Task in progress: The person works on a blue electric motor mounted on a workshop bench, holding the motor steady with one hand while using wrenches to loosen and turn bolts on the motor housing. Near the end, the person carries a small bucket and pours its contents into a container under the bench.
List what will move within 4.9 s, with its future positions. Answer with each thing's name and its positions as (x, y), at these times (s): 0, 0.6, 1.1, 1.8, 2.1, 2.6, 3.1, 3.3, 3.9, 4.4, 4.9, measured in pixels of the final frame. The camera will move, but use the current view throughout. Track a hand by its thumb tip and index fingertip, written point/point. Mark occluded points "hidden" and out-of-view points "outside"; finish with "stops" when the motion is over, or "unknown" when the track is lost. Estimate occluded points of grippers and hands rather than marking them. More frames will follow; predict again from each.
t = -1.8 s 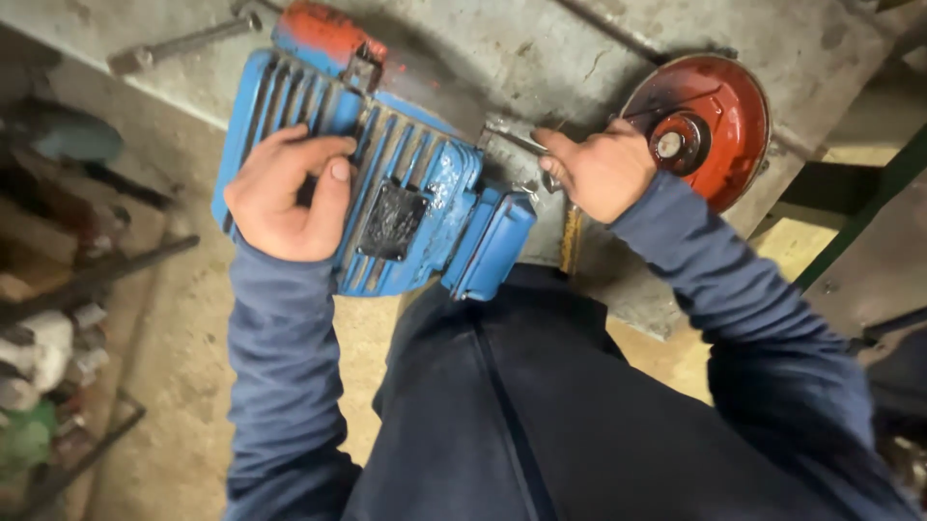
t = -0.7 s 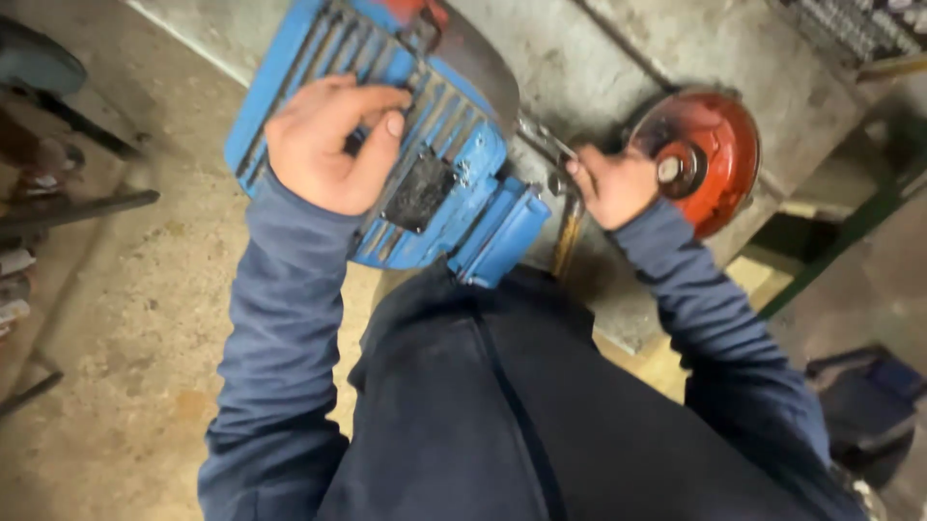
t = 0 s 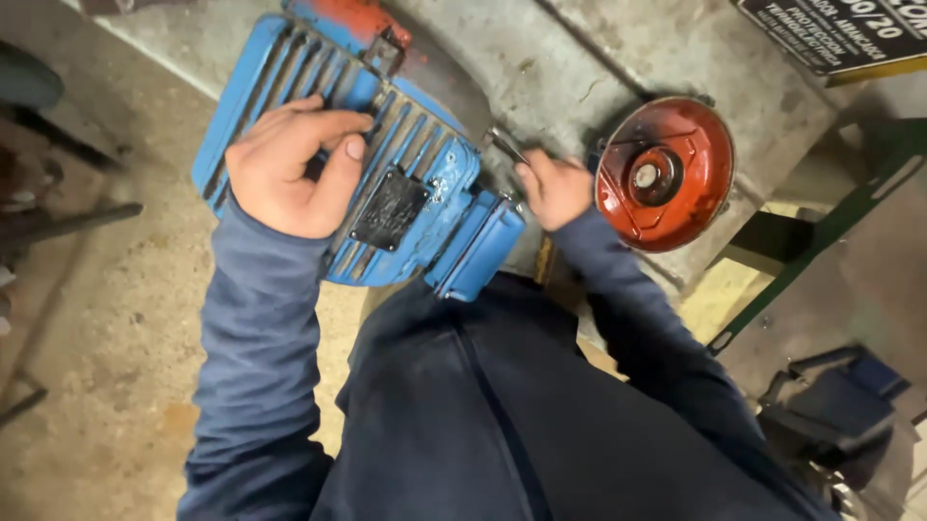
steel combination wrench: (517, 153) (527, 143) (532, 137) (518, 144) (526, 148) (524, 134) (527, 157) (526, 147) (512, 153) (525, 153) (520, 151)
left hand: (354, 132)/(355, 119) (352, 133)/(353, 123) (361, 143)/(364, 128) (350, 145)/(353, 129) (342, 145)/(347, 128) (342, 144)/(345, 127) (340, 146)/(346, 133) (339, 145)/(344, 129) (348, 143)/(353, 135) stops
right hand: (519, 161)/(525, 157) (533, 156)/(550, 151) (542, 152)/(561, 146) (524, 154)/(535, 154) (535, 155)/(551, 156) (538, 152)/(549, 144) (535, 169)/(544, 166) (535, 160)/(548, 153) (515, 167)/(521, 165) (533, 163)/(539, 148) (526, 161)/(535, 159)

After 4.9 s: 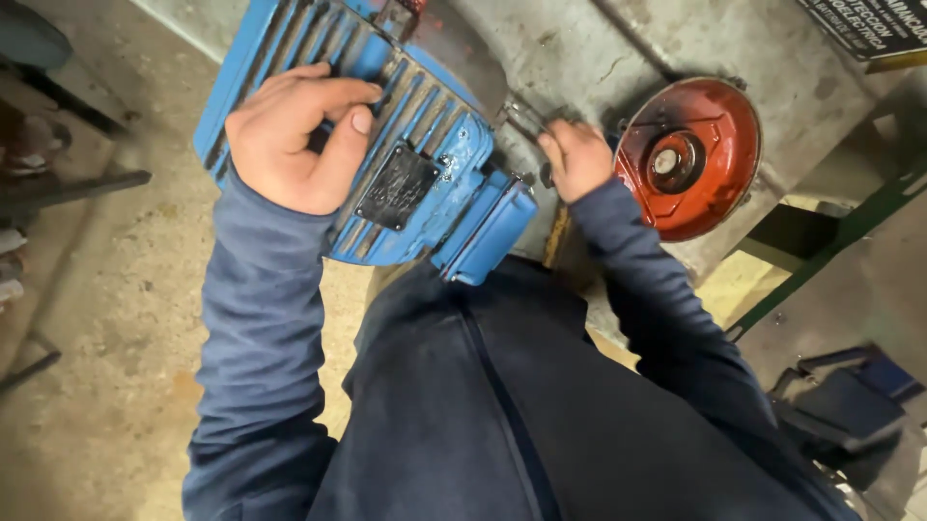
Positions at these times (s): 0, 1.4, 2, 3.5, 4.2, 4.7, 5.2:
steel combination wrench: (537, 126) (539, 132) (534, 101) (528, 114) (533, 134) (525, 127) (532, 156)
left hand: (362, 108)/(366, 99) (344, 103)/(350, 86) (333, 104)/(338, 88) (339, 115)/(342, 106) (337, 118)/(341, 106) (336, 127)/(340, 108) (341, 131)/(342, 110)
right hand: (543, 136)/(552, 135) (547, 147)/(547, 131) (563, 125)/(550, 80) (561, 132)/(548, 93) (539, 146)/(541, 128) (543, 142)/(550, 121) (536, 172)/(544, 165)

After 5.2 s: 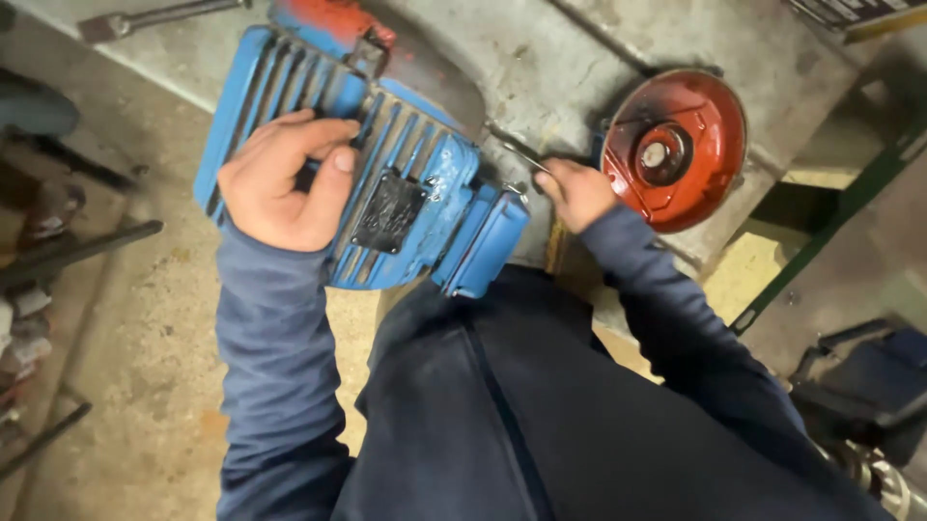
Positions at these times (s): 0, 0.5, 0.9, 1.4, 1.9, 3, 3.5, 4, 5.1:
steel combination wrench: (529, 159) (523, 128) (527, 129) (517, 148) (538, 126) (526, 128) (513, 136) (504, 95) hidden
left hand: (345, 144)/(345, 124) (354, 148)/(353, 125) (360, 149)/(359, 128) (369, 152)/(370, 135) (357, 152)/(356, 132) (350, 158)/(350, 138) (352, 156)/(349, 139) (342, 157)/(342, 143) (354, 161)/(359, 157)
right hand: (534, 174)/(542, 167) (544, 148)/(531, 118) (556, 143)/(539, 110) (528, 154)/(535, 151) (554, 143)/(549, 112) (552, 140)/(550, 123) (524, 155)/(533, 151) (499, 105)/(497, 131) (590, 131)/(595, 131)

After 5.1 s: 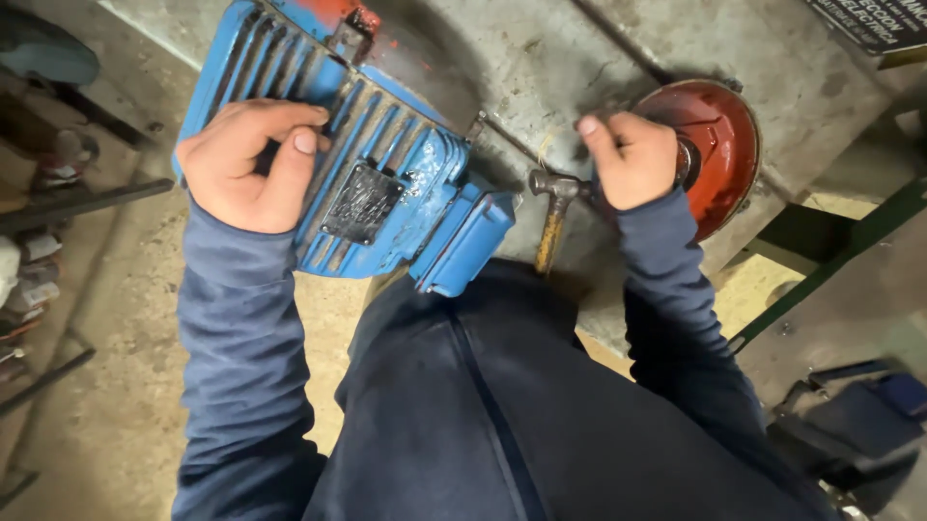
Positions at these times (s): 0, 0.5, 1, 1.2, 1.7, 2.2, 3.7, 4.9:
steel combination wrench: hidden (520, 96) (499, 112) (491, 118) (509, 107) (500, 119) (499, 81) (527, 59)
left hand: (308, 126)/(315, 122) (306, 122)/(317, 117) (320, 130)/(331, 125) (317, 134)/(329, 127) (313, 126)/(324, 119) (325, 112)/(329, 106) (314, 96)/(318, 85) (314, 89)/(323, 85)
right hand: (580, 126)/(586, 127) (511, 76)/(522, 79) unknown

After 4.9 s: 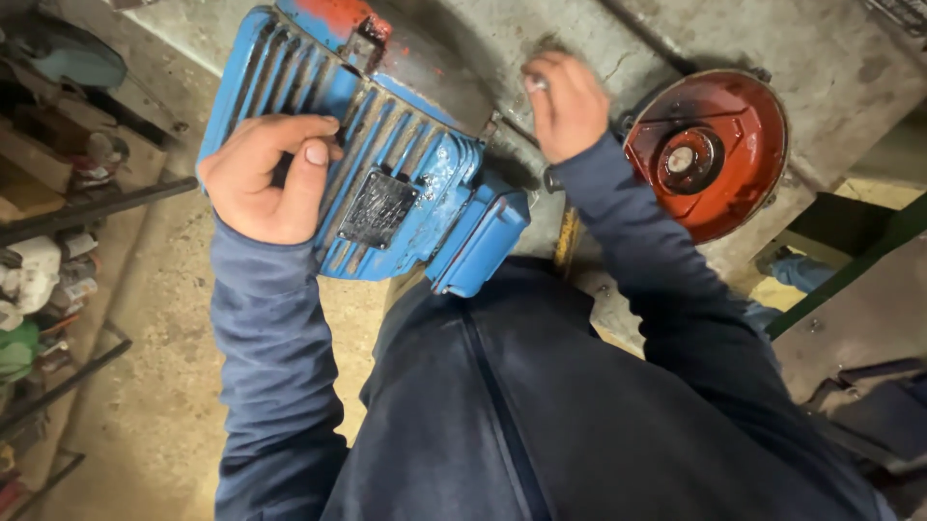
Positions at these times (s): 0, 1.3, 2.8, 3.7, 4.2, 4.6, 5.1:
steel combination wrench: (533, 84) (543, 97) hidden (506, 115) (527, 98) (523, 103) (520, 109)
left hand: (316, 141)/(325, 136) (310, 145)/(319, 138) (266, 169)/(251, 141) (278, 168)/(273, 150) (280, 178)/(274, 158) (279, 186)/(265, 164) (273, 191)/(258, 168)
right hand: (535, 89)/(533, 68) (523, 121)/(526, 109) (526, 87)/(534, 91) (501, 127)/(502, 113) (550, 114)/(518, 71) (571, 91)/(553, 72) (532, 122)/(518, 93)

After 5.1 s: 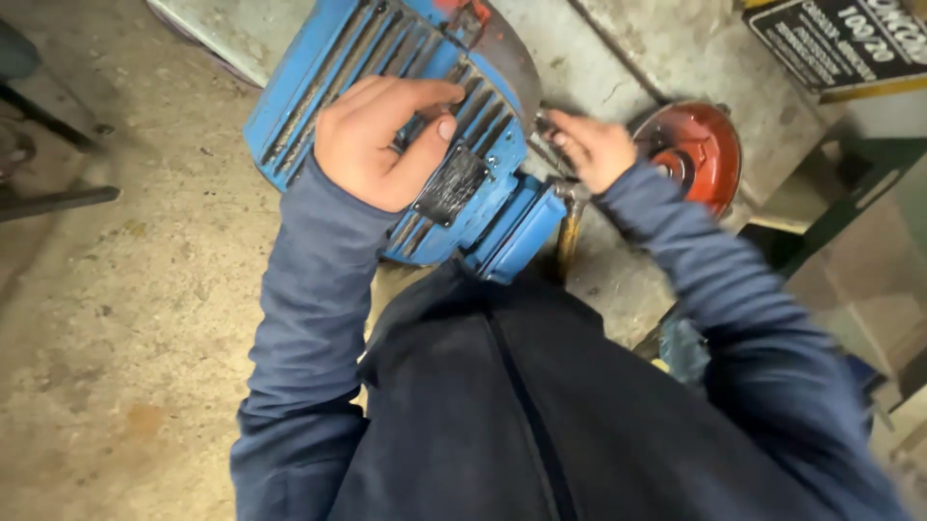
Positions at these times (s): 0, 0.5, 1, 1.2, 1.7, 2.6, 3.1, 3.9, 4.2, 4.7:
steel combination wrench: (547, 127) (568, 106) (547, 111) (545, 118) (539, 135) (553, 107) hidden hidden (559, 116) (542, 119)
left hand: (447, 117)/(450, 89) (445, 109)/(454, 87) (465, 108)/(466, 85) (460, 112)/(460, 92) (445, 121)/(449, 98) (453, 111)/(457, 88) (450, 118)/(455, 89) (454, 107)/(458, 89) (447, 109)/(457, 91) (457, 112)/(464, 90)
right hand: (554, 139)/(543, 117) (572, 119)/(576, 84) (594, 133)/(543, 104) (582, 127)/(547, 116) (548, 149)/(534, 124) (588, 119)/(550, 100) (565, 127)/(563, 126) (536, 137)/(542, 104) (567, 125)/(564, 83) (584, 136)/(554, 125)

